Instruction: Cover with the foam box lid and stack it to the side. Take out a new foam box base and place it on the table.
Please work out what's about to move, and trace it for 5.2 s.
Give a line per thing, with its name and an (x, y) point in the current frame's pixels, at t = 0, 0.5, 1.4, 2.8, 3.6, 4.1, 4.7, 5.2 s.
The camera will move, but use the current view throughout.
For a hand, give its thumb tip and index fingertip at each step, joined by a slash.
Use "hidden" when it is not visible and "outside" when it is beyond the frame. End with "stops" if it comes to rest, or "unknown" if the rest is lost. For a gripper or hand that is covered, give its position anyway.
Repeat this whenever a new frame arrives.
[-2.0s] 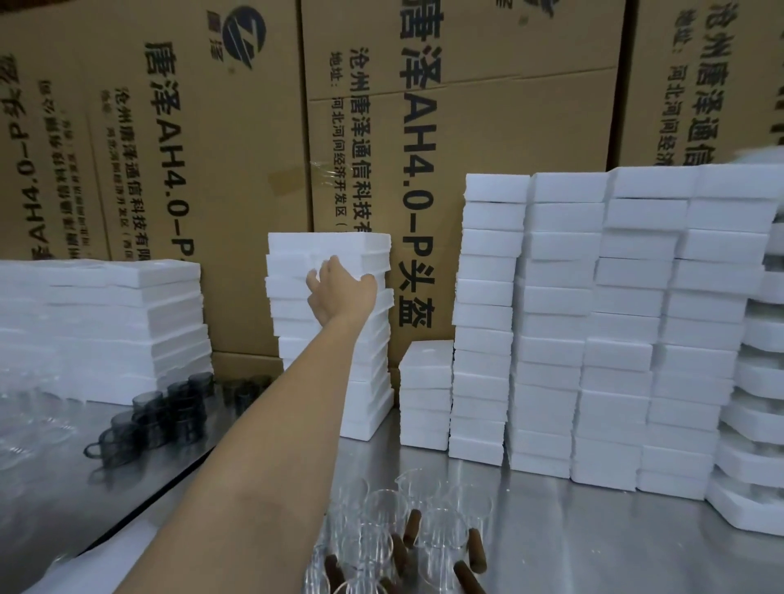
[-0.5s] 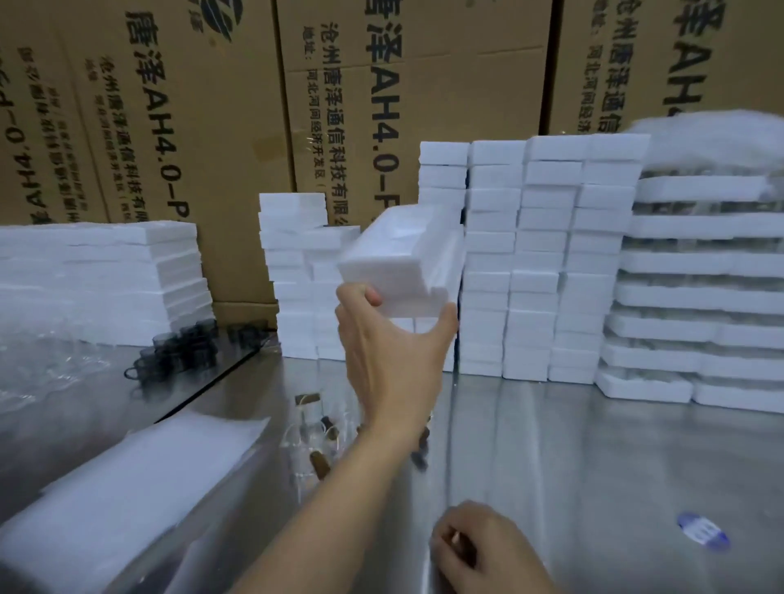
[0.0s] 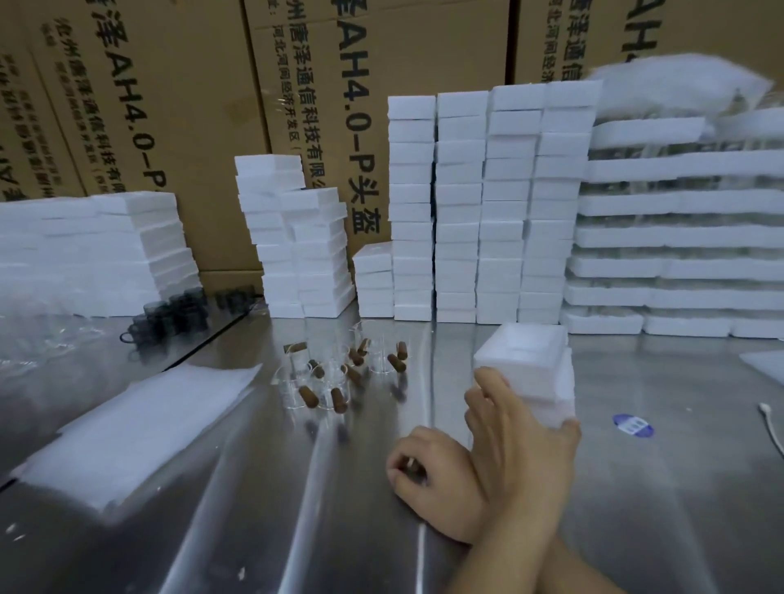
clear bubble wrap pouch: (141, 429) (141, 429) (176, 412) (216, 307) (433, 417) (448, 461) (437, 471) (437, 471)

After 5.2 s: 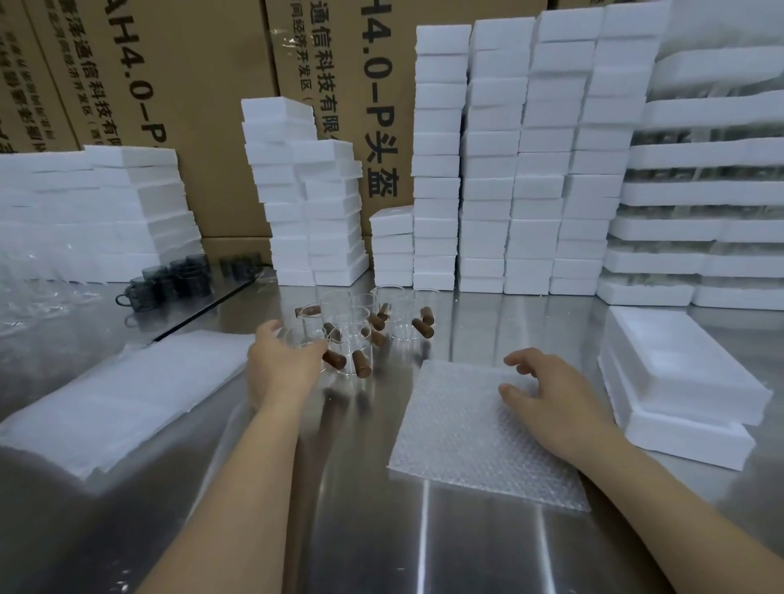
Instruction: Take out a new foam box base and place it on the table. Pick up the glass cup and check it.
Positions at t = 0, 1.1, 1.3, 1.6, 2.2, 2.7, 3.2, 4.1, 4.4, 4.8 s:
glass cup with wooden handle: (311, 355) (479, 285) (478, 285) (500, 271) (496, 305) (469, 311) (491, 317) (491, 304) (465, 313) (512, 307)
left hand: (322, 337)/(278, 320) (500, 310)/(450, 258) (507, 318)/(442, 244) (522, 330)/(472, 246) (519, 333)/(479, 266) (510, 331)/(461, 277) (487, 338)/(446, 253) (485, 303)/(485, 295) (473, 309)/(455, 282) (337, 287)/(345, 280)
right hand: (503, 381)/(504, 356) (500, 326)/(490, 320) (510, 323)/(500, 312) (543, 289)/(513, 325) (501, 328)/(516, 354) (542, 300)/(516, 289) (499, 346)/(511, 281) (496, 324)/(506, 304) (494, 338)/(490, 322) (524, 334)/(508, 350)

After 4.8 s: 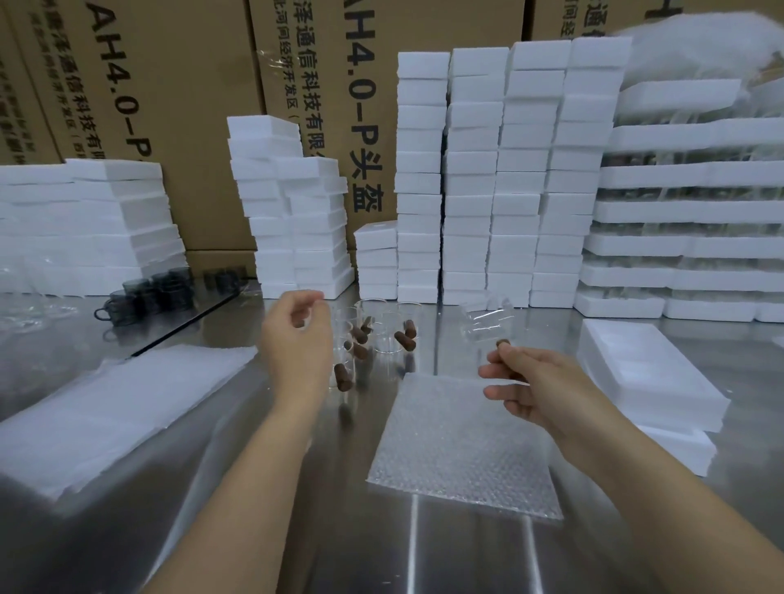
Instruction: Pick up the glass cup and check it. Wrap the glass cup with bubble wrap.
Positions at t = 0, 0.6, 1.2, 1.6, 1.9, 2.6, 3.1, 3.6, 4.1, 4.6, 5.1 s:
clear bubble wrap pouch: (466, 443) (466, 443) (453, 448) (442, 435) (436, 448) (452, 411) (473, 297) (532, 320) (501, 343) (519, 359) (478, 346)
glass cup with wooden handle: (488, 321) (492, 334) (520, 315) (518, 314) (515, 313) (455, 392) (464, 322) (487, 332) (449, 327) (451, 330) (430, 333)
left hand: (318, 302)/(326, 294) (311, 314)/(320, 297) (442, 417)/(480, 420) (451, 411)/(460, 415) (483, 404)/(457, 405) (463, 342)/(461, 346) (500, 364)/(498, 359) (536, 373)/(530, 362) (440, 335)/(423, 296) (461, 335)/(439, 298) (439, 315)/(420, 305)
right hand: (500, 347)/(486, 363) (503, 359)/(493, 372) (529, 337)/(515, 349) (529, 336)/(516, 348) (527, 337)/(513, 348) (477, 368)/(476, 391) (496, 351)/(484, 347) (491, 358)/(485, 353) (476, 375)/(462, 359) (508, 388)/(507, 419) (497, 327)/(474, 349)

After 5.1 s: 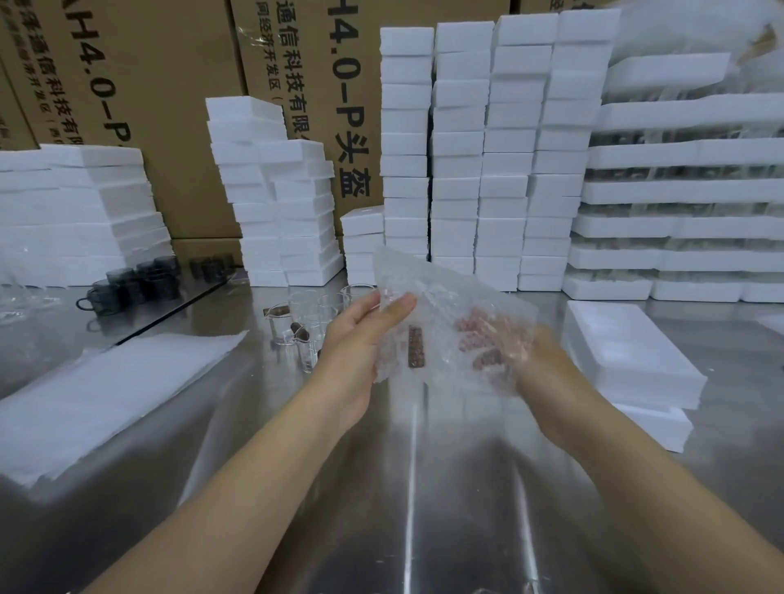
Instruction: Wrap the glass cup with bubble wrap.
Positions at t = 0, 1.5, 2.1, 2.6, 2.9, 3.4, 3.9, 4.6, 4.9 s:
white foam box base: (636, 353) (636, 353) (636, 353) (636, 353) (636, 353) (636, 353) (636, 353) (558, 332) (524, 321)
clear bubble wrap pouch: (447, 325) (437, 324) (435, 323) (439, 334) (437, 342) (414, 333) (397, 296) (384, 293) (395, 290)
glass cup with wooden handle: (410, 316) (427, 333) (430, 332) (435, 338) (432, 348) (408, 336) (392, 303) (381, 296) (390, 297)
left hand: (417, 297)/(402, 288) (440, 313)/(439, 319) (441, 310)/(448, 313) (444, 317)/(452, 330) (445, 327)/(445, 338) (416, 322)/(409, 327) (409, 296)/(408, 293) (397, 280)/(404, 282) (408, 290)/(414, 287)
right hand: (477, 308)/(453, 331) (451, 336)/(429, 346) (463, 323)/(457, 316) (467, 341)/(448, 338) (466, 355)/(431, 353) (514, 330)/(522, 299) (529, 331)/(551, 307) (515, 351)/(528, 313) (487, 369)/(475, 343)

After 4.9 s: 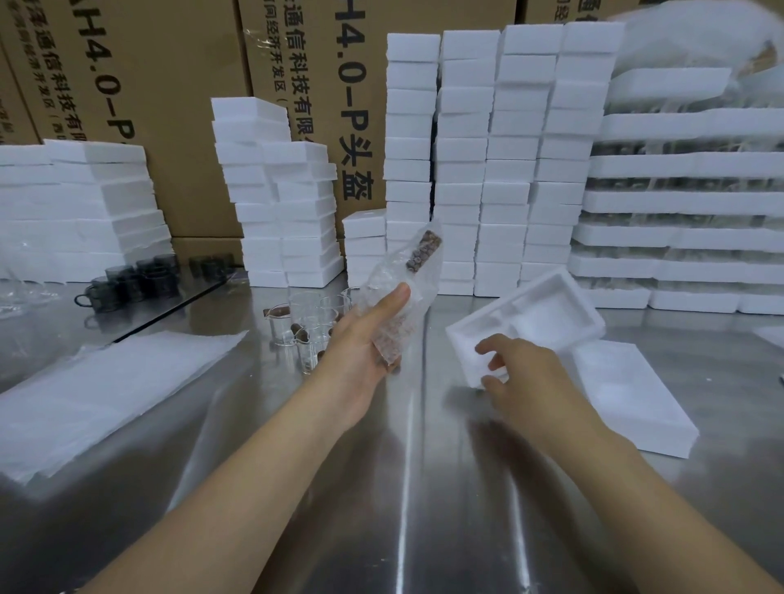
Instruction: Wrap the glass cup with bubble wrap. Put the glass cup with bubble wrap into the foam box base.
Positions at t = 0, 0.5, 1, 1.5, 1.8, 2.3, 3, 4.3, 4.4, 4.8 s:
white foam box base: (527, 327) (440, 402) (441, 416) (447, 405) (449, 398) stops
white foam box lid: (635, 396) (635, 396) (635, 396) (635, 396) (635, 396) (635, 396) (635, 396) (460, 289) (447, 289) (445, 348)
clear bubble wrap pouch: (398, 294) (427, 320) (434, 339) (440, 342) (437, 354) (430, 360) (428, 359) (433, 374) (433, 374) hidden
glass cup with wooden handle: (393, 300) (415, 325) (422, 341) (426, 346) (422, 355) (418, 361) (416, 360) (419, 373) (419, 373) hidden
left hand: (412, 294)/(417, 291) (446, 345)/(415, 311) (454, 365)/(419, 333) (459, 369)/(419, 334) (449, 387)/(413, 341) (443, 360)/(423, 333) (437, 368)/(417, 332) (427, 313)/(404, 266) (403, 283)/(378, 251) (404, 310)/(397, 330)
right hand: (488, 375)/(476, 348) (459, 367)/(458, 371) (469, 373)/(476, 377) (458, 382)/(480, 379) (458, 410)/(481, 371) (458, 406)/(480, 371) (462, 385)/(483, 368) (507, 303)/(509, 247) (512, 286)/(537, 228) (496, 316)/(503, 319)

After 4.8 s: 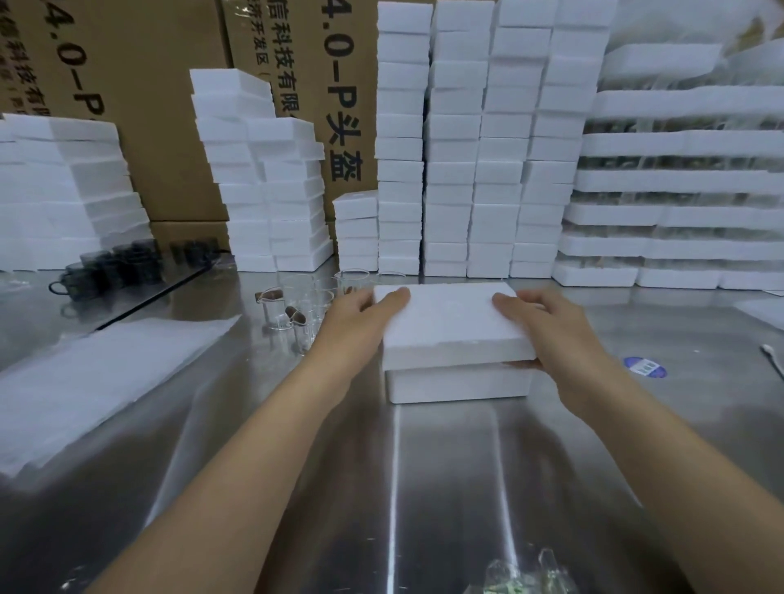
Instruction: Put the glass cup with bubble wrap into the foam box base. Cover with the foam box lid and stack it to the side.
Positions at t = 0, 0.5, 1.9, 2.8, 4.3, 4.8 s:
white foam box base: (458, 380) (458, 380) (458, 378) (495, 313) hidden hidden
white foam box lid: (453, 323) (454, 320) (455, 335) (491, 277) hidden hidden
left hand: (407, 288)/(398, 309) (398, 288)/(400, 303) (408, 315)/(414, 324) (444, 293)/(410, 296) unknown
right hand: (498, 292)/(505, 295) (505, 287)/(513, 287) (510, 314)/(502, 331) (550, 275)/(551, 277) unknown

